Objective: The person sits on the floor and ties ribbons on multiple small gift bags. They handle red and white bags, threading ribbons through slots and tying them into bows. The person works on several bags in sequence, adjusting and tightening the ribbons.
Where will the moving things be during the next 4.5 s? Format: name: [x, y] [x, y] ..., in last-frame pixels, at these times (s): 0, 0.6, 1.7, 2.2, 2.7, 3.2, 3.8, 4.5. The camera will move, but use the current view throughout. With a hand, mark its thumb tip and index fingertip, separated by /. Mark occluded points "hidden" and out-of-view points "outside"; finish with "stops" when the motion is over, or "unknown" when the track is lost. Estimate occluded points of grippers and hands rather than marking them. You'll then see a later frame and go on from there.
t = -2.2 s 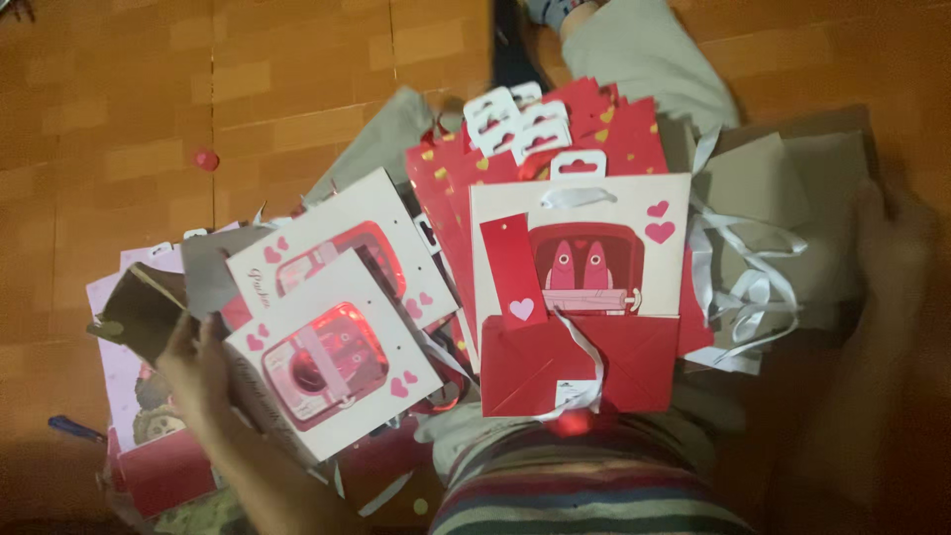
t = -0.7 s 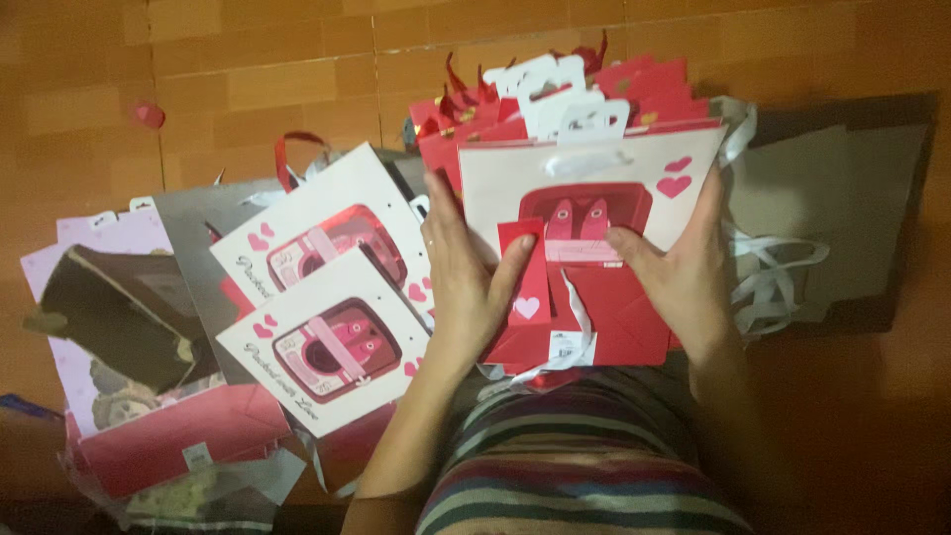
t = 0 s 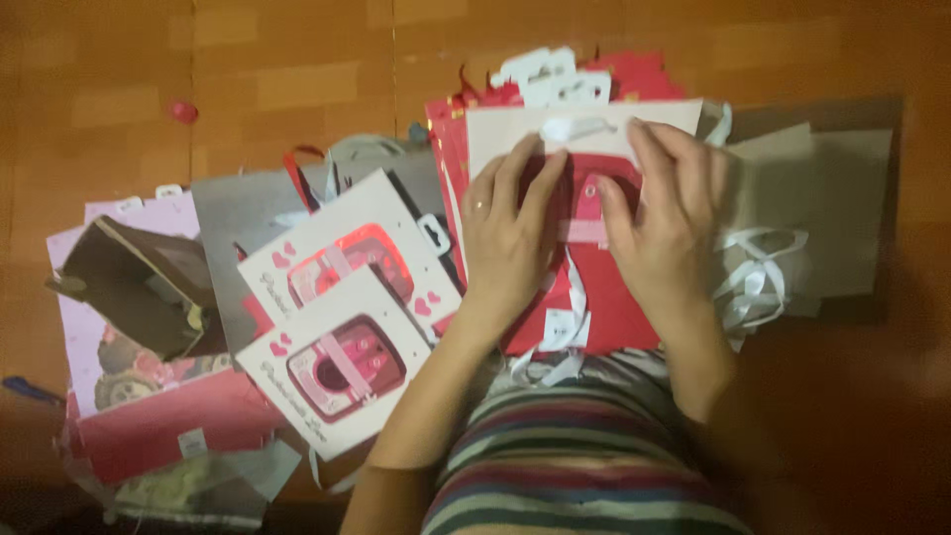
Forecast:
white and red 'Packed with Love' gift bag: [582, 226] [579, 251] [580, 254] [586, 262] [585, 273] stops
white ribbon handle: [576, 129] [555, 181] [546, 206] [571, 223] [578, 236] [591, 246] [580, 246] [575, 238]
left hand: [551, 204]/[556, 145] [548, 181]/[544, 150] [517, 183]/[533, 121] [556, 193]/[546, 176] [549, 213]/[538, 196] [558, 218]/[553, 206] [531, 209]/[549, 216] [530, 208]/[543, 211]
right hand: [599, 183]/[634, 125] [564, 198]/[572, 194] [561, 172]/[558, 163] [574, 186]/[580, 184] [574, 205]/[585, 206] [571, 228]/[602, 237] [569, 228]/[585, 230] [567, 219]/[585, 220]

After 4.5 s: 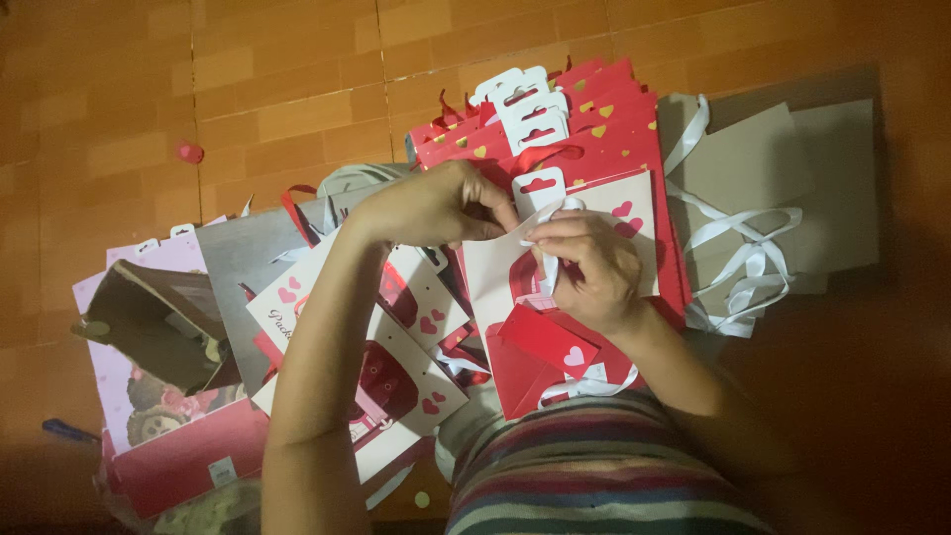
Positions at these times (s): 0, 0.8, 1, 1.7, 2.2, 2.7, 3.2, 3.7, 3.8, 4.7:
white ribbon handle: [548, 260] [543, 280] [554, 271] [621, 271] [610, 283] [650, 300] [617, 288] [620, 295] [621, 296] [693, 294]
left hand: [500, 235]/[513, 237] [500, 247]/[511, 247] [508, 238]/[516, 235] [559, 204]/[557, 198] [566, 210]/[580, 221] [564, 240]/[588, 231] [567, 244]/[577, 231] [561, 240]/[569, 232] [559, 238]/[575, 233] [543, 255]/[541, 240]
right hand: [534, 243]/[548, 245] [527, 257]/[556, 256] [545, 251]/[568, 245] [631, 226]/[628, 206] [609, 237]/[605, 228] [623, 242]/[652, 235] [588, 231]/[603, 223] [596, 232]/[607, 228] [599, 233]/[608, 230] [702, 223]/[714, 220]

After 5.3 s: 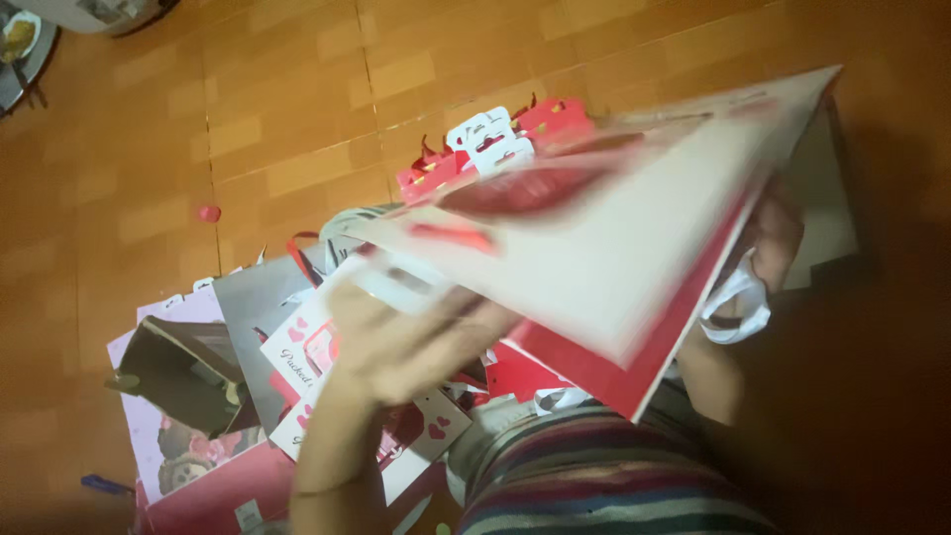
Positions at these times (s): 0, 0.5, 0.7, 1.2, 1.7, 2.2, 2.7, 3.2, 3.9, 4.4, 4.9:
white and red 'Packed with Love' gift bag: [609, 230] [567, 153] [568, 151] [567, 163] [577, 154] [580, 159] [571, 166] stops
white ribbon handle: [736, 305] [572, 288] [533, 289] [654, 291] [558, 292] [542, 276] [573, 269] [607, 256] [591, 273] [579, 273] [578, 273]
red ribbon handle: [453, 236] [453, 236] [499, 243] [534, 254] [551, 191] [539, 185] [543, 177] [553, 166] [549, 187] [541, 198] [548, 231]
left hand: [491, 295]/[502, 286] [518, 293]/[521, 270] [516, 298]/[520, 269] [485, 244]/[488, 230] [494, 248]/[503, 238] [466, 283]/[497, 247] [523, 270]/[521, 251] [547, 262]/[546, 242] [515, 254]/[523, 249] [511, 260]/[509, 252] [515, 257]/[511, 249]
right hand: [737, 209]/[735, 197] [551, 264]/[558, 235] [524, 264]/[529, 248] [626, 283]/[597, 252] [502, 261]/[500, 214] [511, 240]/[523, 229] [535, 247]/[541, 219] [584, 241]/[564, 202] [547, 247]/[545, 216] [544, 252]/[539, 223] [548, 243]/[539, 219]

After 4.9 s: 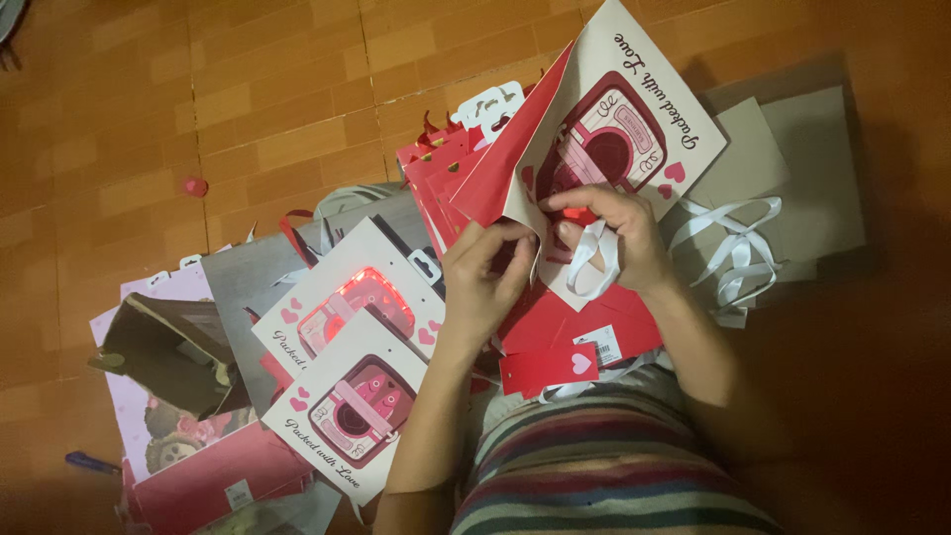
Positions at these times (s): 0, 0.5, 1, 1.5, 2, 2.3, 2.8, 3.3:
white ribbon handle: [593, 260] [598, 250] [554, 275] [575, 265] [611, 241] [608, 247] [619, 245] [629, 237]
red ribbon handle: [575, 214] [563, 226] [570, 209] [574, 218] [597, 218] [599, 223] [584, 245] [597, 239]
left hand: [529, 242]/[526, 233] [526, 260]/[513, 266] [479, 221]/[495, 226] [543, 268]/[536, 246] [573, 268]/[565, 242] [553, 264]/[556, 249] [547, 279]/[556, 258] [551, 264]/[558, 246]
right hand: [562, 228]/[555, 204] [579, 209]/[558, 204] [549, 258]/[548, 239] [563, 242]/[568, 229] [590, 232]/[589, 219] [588, 237]/[585, 227] [593, 244]/[582, 238] [603, 245]/[578, 235]

